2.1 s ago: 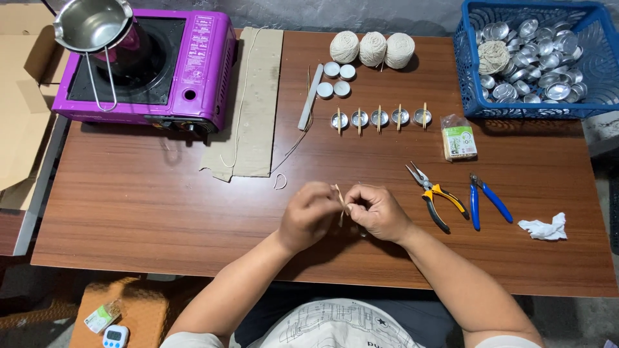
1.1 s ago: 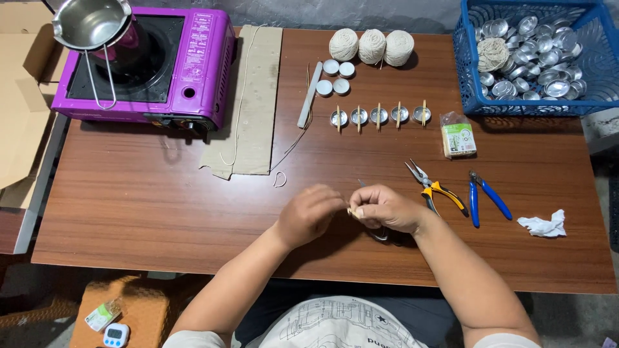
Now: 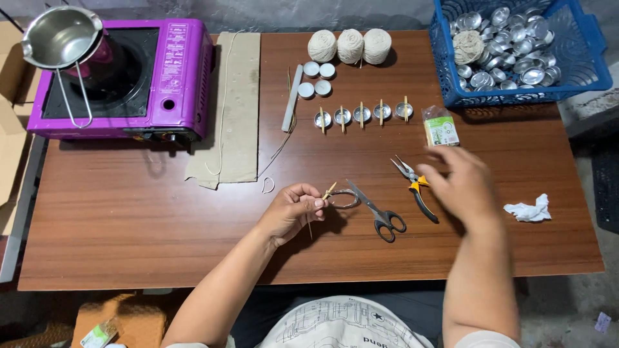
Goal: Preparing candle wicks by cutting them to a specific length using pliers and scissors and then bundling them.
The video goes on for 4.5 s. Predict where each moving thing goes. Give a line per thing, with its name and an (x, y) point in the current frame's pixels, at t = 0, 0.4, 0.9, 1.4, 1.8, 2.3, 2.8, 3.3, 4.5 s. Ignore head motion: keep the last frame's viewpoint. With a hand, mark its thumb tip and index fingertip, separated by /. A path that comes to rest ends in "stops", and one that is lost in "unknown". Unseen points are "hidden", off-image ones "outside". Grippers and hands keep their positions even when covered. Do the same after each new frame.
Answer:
blue-handled wire cutters: (465, 185) (466, 186) (461, 192) (348, 224) (343, 222) (346, 223) (346, 220) (343, 225) (474, 180)
small coil of metal wire: (343, 199) (345, 201) (346, 203) (345, 202) (347, 203) (351, 204) (351, 203) (351, 211) (382, 196)
wooden toothpick wick holder: (328, 193) (328, 192) (328, 194) (326, 194) (328, 196) (329, 197) (329, 201) (329, 205) (316, 181)
left hand: (323, 201)/(320, 194) (321, 202)/(317, 198) (321, 204)/(316, 198) (322, 202)/(319, 197) (324, 202)/(321, 197) (326, 205)/(322, 198) (329, 207)/(329, 202) (330, 209)/(332, 207) (314, 192)/(316, 183)
right hand: (423, 169)/(426, 151) (458, 210)/(479, 179) (449, 211)/(446, 181) (360, 247)/(338, 225) (351, 243)/(334, 217) (350, 241)/(335, 229) (335, 229)/(336, 233) (327, 233)/(337, 236) (463, 189)/(478, 170)

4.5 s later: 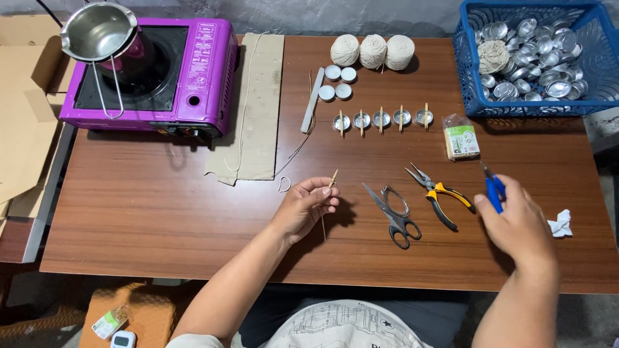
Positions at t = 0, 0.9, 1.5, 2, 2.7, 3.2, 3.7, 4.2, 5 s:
black-handled scissors: (394, 218) (389, 222) (377, 237) (347, 226) (343, 224) stops
wooden toothpick wick holder: (332, 182) (315, 168) (320, 169) (321, 172) (323, 175) stops
left hand: (329, 192)/(332, 183) (314, 178)/(313, 174) (316, 180)/(319, 180) (318, 182)/(317, 182) (322, 181)/(319, 181) stops
right hand: (481, 197)/(497, 180) (397, 245)/(398, 222) (381, 258)/(371, 227) (359, 247)/(335, 233) (345, 238)/(337, 225) stops

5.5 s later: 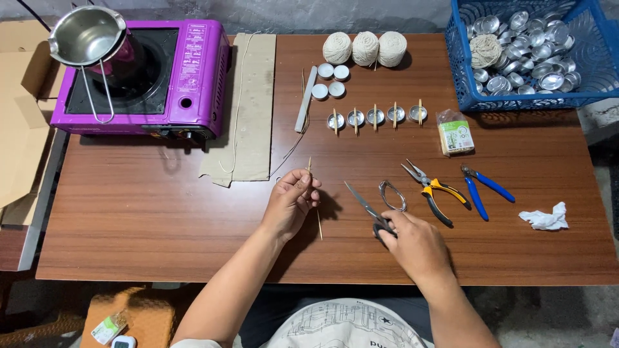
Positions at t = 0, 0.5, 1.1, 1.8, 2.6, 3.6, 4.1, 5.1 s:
wooden toothpick wick holder: (309, 168) (320, 172) (350, 201) (347, 208) (349, 209) (340, 190) (340, 188) (331, 185)
aluminium tealight cup: hidden hidden hidden hidden hidden hidden (512, 51) (337, 150)
left hand: (309, 175)/(309, 176) (316, 180)/(318, 177) (346, 207)/(345, 202) (345, 214)/(348, 207) (348, 211)/(352, 208) (339, 197)/(339, 195) (338, 196)/(337, 194) (331, 192)/(332, 191)
right hand: (381, 234)/(381, 216) (397, 235)/(392, 211) (356, 200)/(355, 194) (351, 207)/(348, 205) (356, 202)/(355, 205) (482, 89)/(504, 81) (516, 54)/(519, 39) (346, 159)/(346, 146)

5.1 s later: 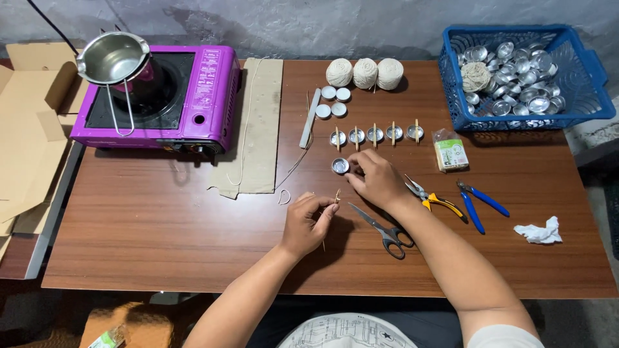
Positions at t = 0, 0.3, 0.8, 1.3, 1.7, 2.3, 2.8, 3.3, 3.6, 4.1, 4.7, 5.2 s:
wooden toothpick wick holder: (337, 198) (334, 196) (330, 193) (330, 190) (343, 165) stops
left hand: (336, 205)/(337, 204) (334, 204)/(334, 203) (332, 200)/(333, 197) (333, 200)/(331, 190) (338, 206)/(337, 200) (339, 211)/(340, 205) (339, 211)/(340, 206) (339, 210)/(340, 206) (330, 195)/(327, 184) (334, 180)/(332, 156) (338, 178)/(332, 152) (338, 177)/(333, 151)
right hand: (349, 176)/(349, 163) (339, 173)/(346, 156) (349, 178)/(348, 171) (331, 204)/(327, 208) (348, 183)/(345, 193) (343, 177)/(343, 191) (341, 176)/(341, 189) (339, 179)/(345, 197) (350, 179)/(354, 161) (345, 183)/(346, 156) (345, 184)/(345, 160) (348, 181)/(349, 164)

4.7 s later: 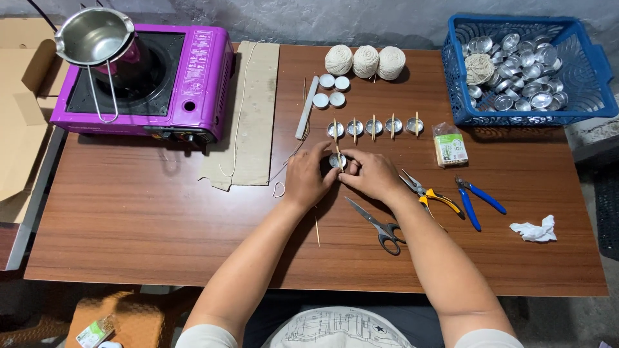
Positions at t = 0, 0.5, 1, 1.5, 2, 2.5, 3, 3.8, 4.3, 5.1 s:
short piece of white wick: (312, 195) (312, 195) (312, 195) (312, 195) (312, 195) (312, 195) (313, 201) (334, 189) (338, 189) (330, 183)
left hand: (334, 172)/(329, 144) (334, 171)/(330, 143) (334, 171)/(329, 145) (333, 170)/(328, 146) (331, 169)/(325, 147) (296, 161)/(302, 148) (309, 194)/(311, 193) (332, 192)/(330, 190) (332, 197)/(336, 184) (329, 195)/(331, 190)
right hand: (342, 178)/(341, 153) (344, 175)/(346, 157) (343, 171)/(348, 163) (343, 172)/(350, 168) (351, 167)/(351, 151) (358, 168)/(358, 155) (359, 185)/(359, 181) (342, 187)/(339, 186) (357, 178)/(354, 173) (388, 250)/(393, 239)

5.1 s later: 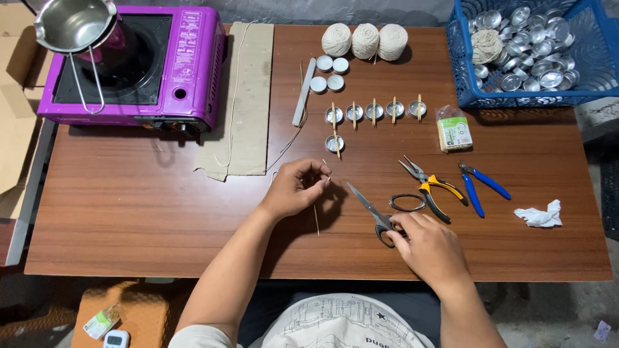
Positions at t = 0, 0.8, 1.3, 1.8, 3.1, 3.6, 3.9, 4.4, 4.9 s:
short piece of white wick: (327, 169) (312, 154) (319, 177) (309, 180) hidden hidden hidden hidden hidden
single wooden toothpick: (316, 220) (321, 214) (330, 216) (317, 222) (319, 227) stops
plastic pack of toothpicks: (454, 130) (454, 130) (454, 130) (454, 130) (336, 195) (331, 182) (327, 178) (321, 177) (322, 178)
left hand: (327, 181)/(328, 176) (301, 154)/(300, 151) (309, 178)/(309, 174) (299, 185)/(298, 178) (340, 210)/(343, 157) (322, 199)/(330, 162) (326, 194)/(326, 158) (335, 199)/(318, 152) (330, 195)/(321, 159)
right hand: (389, 236)/(393, 225) (321, 238)/(317, 231) (336, 227)/(339, 226) (324, 224)/(329, 225) (323, 208)/(334, 183) (348, 190)/(344, 182) (346, 184)/(344, 163) (342, 188)/(338, 167) (339, 190)/(335, 171)

